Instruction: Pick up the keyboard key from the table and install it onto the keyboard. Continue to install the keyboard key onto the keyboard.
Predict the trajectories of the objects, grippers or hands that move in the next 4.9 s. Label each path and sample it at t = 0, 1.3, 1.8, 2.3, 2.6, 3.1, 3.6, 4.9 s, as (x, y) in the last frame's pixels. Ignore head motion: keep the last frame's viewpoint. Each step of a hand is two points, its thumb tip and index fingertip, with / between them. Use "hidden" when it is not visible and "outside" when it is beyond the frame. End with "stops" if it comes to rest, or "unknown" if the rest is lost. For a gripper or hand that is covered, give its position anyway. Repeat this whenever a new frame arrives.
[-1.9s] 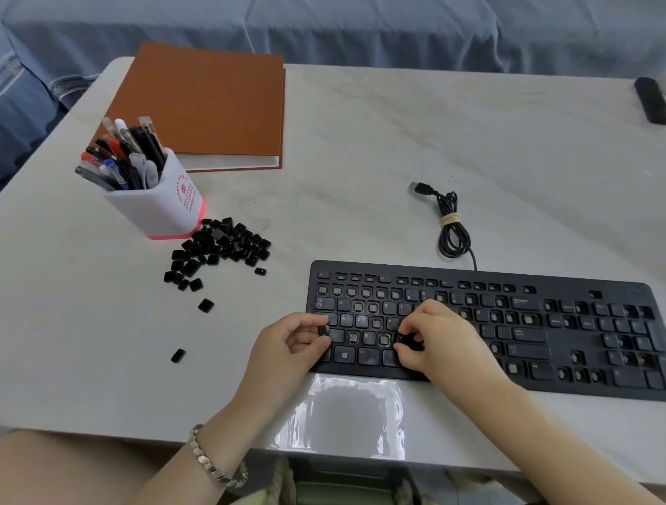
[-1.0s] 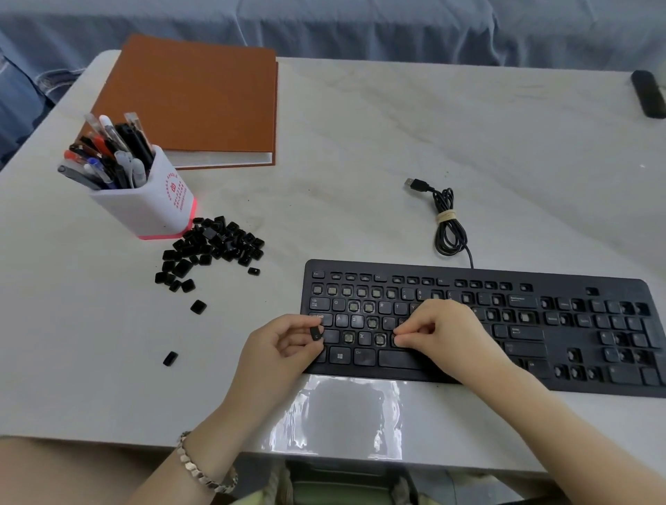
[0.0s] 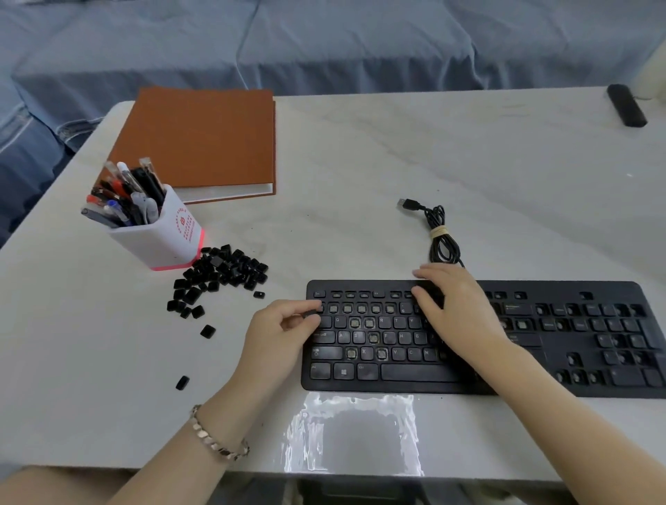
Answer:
small black keycap: (311, 313) (336, 294) stops
black square keycap: (208, 331) (208, 331) (208, 331) (206, 330) (205, 330) (193, 321) (209, 329) (327, 329)
small black keycap: (259, 295) (259, 295) (259, 295) (259, 295) (259, 295) (268, 297) (279, 301) (404, 327)
left hand: (317, 313)/(326, 298) (343, 298)/(343, 288) (338, 294)/(322, 273) (234, 315)/(237, 292) (214, 331)/(218, 322) (204, 341)/(206, 343) (216, 331)/(223, 327) (333, 339)/(341, 322)
right hand: (413, 289)/(411, 275) (411, 291)/(406, 282) (411, 291)/(405, 283) (392, 299)/(381, 286) (307, 300)/(294, 298) (268, 301)/(255, 299) (280, 303)/(268, 297) (389, 339)/(396, 324)

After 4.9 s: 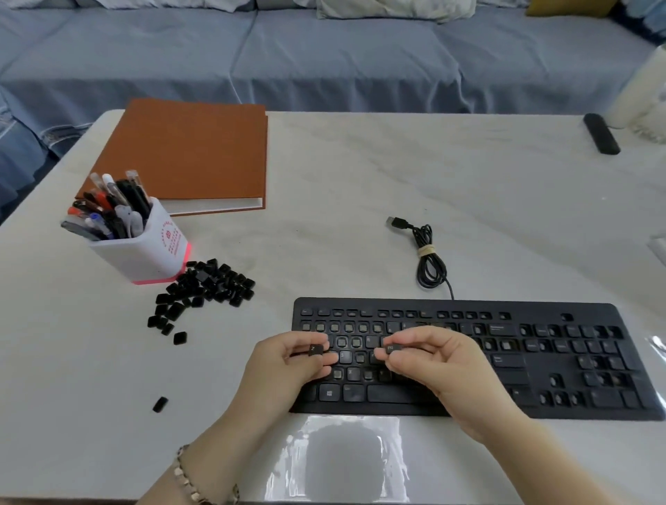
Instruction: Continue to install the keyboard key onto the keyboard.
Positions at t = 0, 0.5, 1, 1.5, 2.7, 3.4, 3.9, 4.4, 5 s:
black square keycap: (315, 349) (366, 349) (372, 355) (371, 357) (371, 357) (329, 360) (340, 373) stops
small black keycap: (393, 349) (517, 310) (493, 314) (488, 314) (487, 315) hidden hidden hidden hidden
left hand: (322, 358)/(330, 341) (371, 360)/(372, 342) (375, 365)/(379, 351) (373, 365)/(377, 351) (373, 367)/(376, 353) (329, 371)/(334, 351) (341, 379)/(349, 368) stops
right hand: (378, 362)/(385, 345) (505, 314)/(509, 302) (486, 320)/(482, 307) (484, 320)/(479, 309) (480, 313)/(481, 298) (470, 311)/(451, 293) (422, 321)/(421, 298) stops

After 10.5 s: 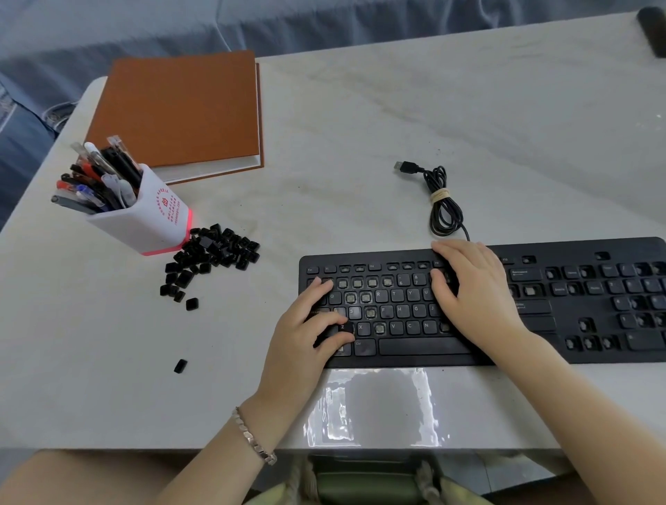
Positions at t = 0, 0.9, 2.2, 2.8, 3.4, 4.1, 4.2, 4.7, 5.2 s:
left hand: (348, 331)/(349, 323) (349, 324)/(317, 277) (347, 329)/(350, 310) (350, 330)/(357, 312) (347, 331)/(354, 315) (351, 325)/(350, 307) (350, 327)/(340, 296) (285, 326)/(289, 288) (196, 356)/(196, 355)
right hand: (434, 265)/(433, 245) (435, 266)/(433, 244) (435, 267)/(433, 245) (435, 266)/(434, 245) (436, 266)/(434, 245) (435, 266)/(434, 247) (435, 267)/(434, 247) (432, 273)/(428, 246) (283, 291)/(271, 282)

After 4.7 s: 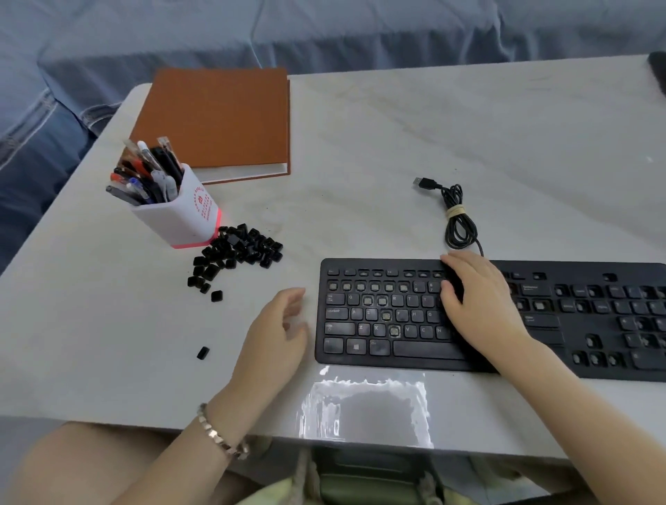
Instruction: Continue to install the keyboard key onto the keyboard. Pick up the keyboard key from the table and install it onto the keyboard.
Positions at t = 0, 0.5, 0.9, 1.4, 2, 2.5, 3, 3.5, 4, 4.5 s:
small black keycap: (203, 353) (197, 348) (136, 313) (150, 305) (257, 306) (331, 312) (374, 319) (382, 327) stops
black square keycap: (216, 296) (216, 296) (216, 298) (251, 306) (336, 292) (413, 320) (552, 314) (494, 335) (477, 333) (474, 333)
left hand: (304, 322)/(309, 286) (216, 345)/(217, 344) (155, 301)/(165, 301) (174, 315)/(170, 293) (269, 313)/(271, 300) (341, 319)/(338, 307) (375, 326)/(377, 317) (384, 334)/(386, 325) stops
right hand: (445, 282)/(441, 257) (305, 288)/(293, 280) (219, 299)/(202, 291) (248, 304)/(239, 300) (329, 304)/(317, 281) (398, 333)/(396, 309) (532, 321)/(534, 303) (491, 344)/(485, 330) (469, 337)/(466, 324) (467, 335)/(463, 323)

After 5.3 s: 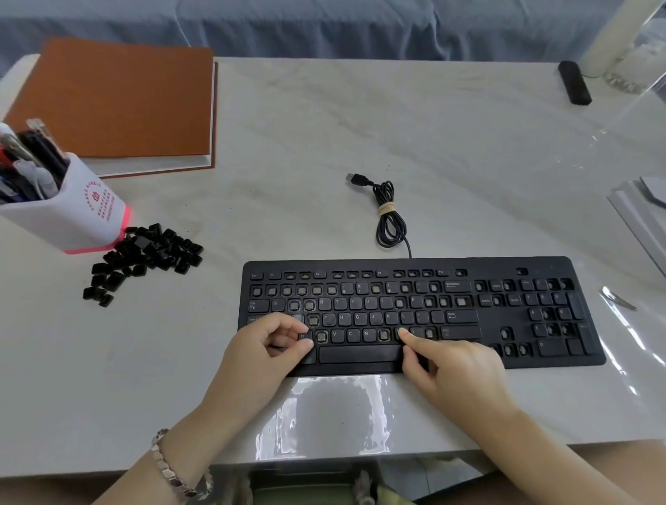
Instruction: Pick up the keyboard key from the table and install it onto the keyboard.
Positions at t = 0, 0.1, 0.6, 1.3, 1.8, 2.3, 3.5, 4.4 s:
small black keycap: (304, 335) (307, 336) (330, 317) (340, 314) (394, 280) (345, 269) (356, 274) (368, 275)
left hand: (310, 341)/(311, 333) (313, 341)/(313, 332) (339, 324)/(333, 312) (332, 318)/(344, 304) (319, 297)/(302, 265) (320, 296)/(296, 264) stops
right hand: (409, 350)/(393, 343) (409, 350)/(393, 346) (377, 294)/(376, 311) (339, 322)/(332, 308) (390, 288)/(388, 281) (342, 268)/(338, 263) (355, 272)/(350, 266) (365, 270)/(361, 270)

